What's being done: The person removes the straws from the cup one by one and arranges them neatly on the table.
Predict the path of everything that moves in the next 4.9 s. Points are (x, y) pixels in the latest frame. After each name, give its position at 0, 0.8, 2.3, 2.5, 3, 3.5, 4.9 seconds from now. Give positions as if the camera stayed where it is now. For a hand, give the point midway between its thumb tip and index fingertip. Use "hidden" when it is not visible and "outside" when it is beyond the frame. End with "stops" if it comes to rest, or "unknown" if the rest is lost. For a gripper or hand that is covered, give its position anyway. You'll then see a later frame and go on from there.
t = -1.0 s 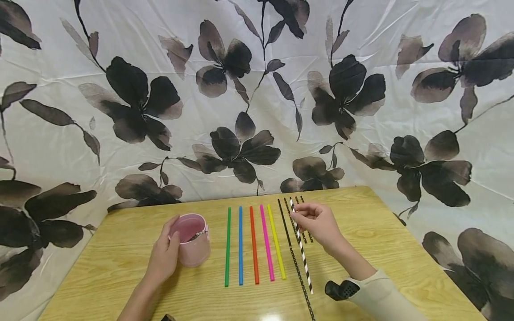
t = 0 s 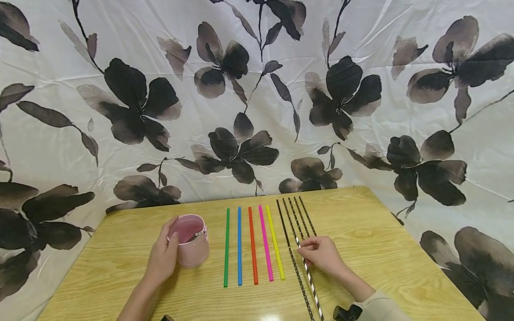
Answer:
right hand: (290, 247) (292, 255) (293, 253) (291, 248) (257, 229) (210, 227) (188, 233)

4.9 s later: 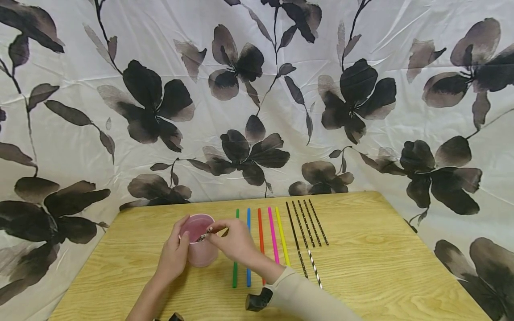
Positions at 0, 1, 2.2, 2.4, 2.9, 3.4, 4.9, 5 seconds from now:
black straw with pale patches: (203, 236) (270, 210) (331, 263) (332, 272) (334, 284) (333, 289) stops
right hand: (200, 232) (261, 200) (309, 230) (310, 238) (310, 252) (310, 257) stops

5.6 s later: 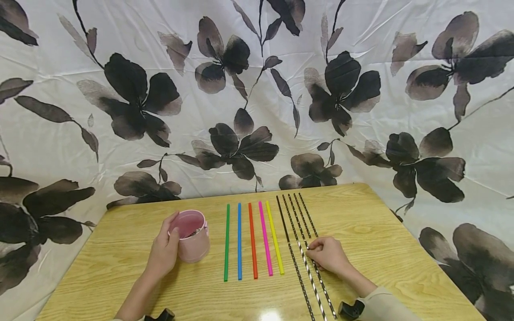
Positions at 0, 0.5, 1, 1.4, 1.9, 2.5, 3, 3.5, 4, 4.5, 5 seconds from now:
black speckled straw: hidden hidden hidden hidden (194, 232) (196, 228) (217, 209) (262, 200) (293, 212) (313, 232) (320, 257)
right hand: (299, 249) (285, 228) (235, 224) (206, 226) (190, 229) (194, 224) (224, 201) (261, 186) (285, 189) (300, 203) (304, 226)

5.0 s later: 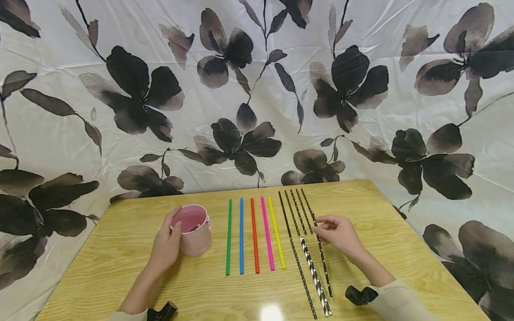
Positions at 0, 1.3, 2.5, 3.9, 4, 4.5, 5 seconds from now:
black speckled straw: (321, 255) (329, 273) stops
right hand: (305, 223) (308, 245) (307, 245) (240, 215) (233, 215) (203, 222) (190, 227)

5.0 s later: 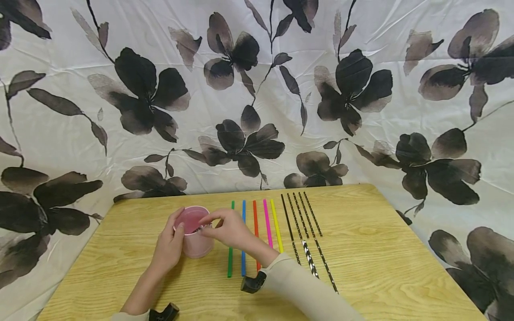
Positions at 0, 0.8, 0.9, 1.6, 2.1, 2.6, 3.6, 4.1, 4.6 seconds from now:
black straw with small light markings: (198, 229) (202, 222) (207, 216) (287, 217) (317, 233) (331, 249) (340, 270) (340, 274) (339, 275)
right hand: (194, 227) (205, 207) (211, 201) (276, 184) (301, 198) (313, 213) (317, 235) (318, 242) (317, 243)

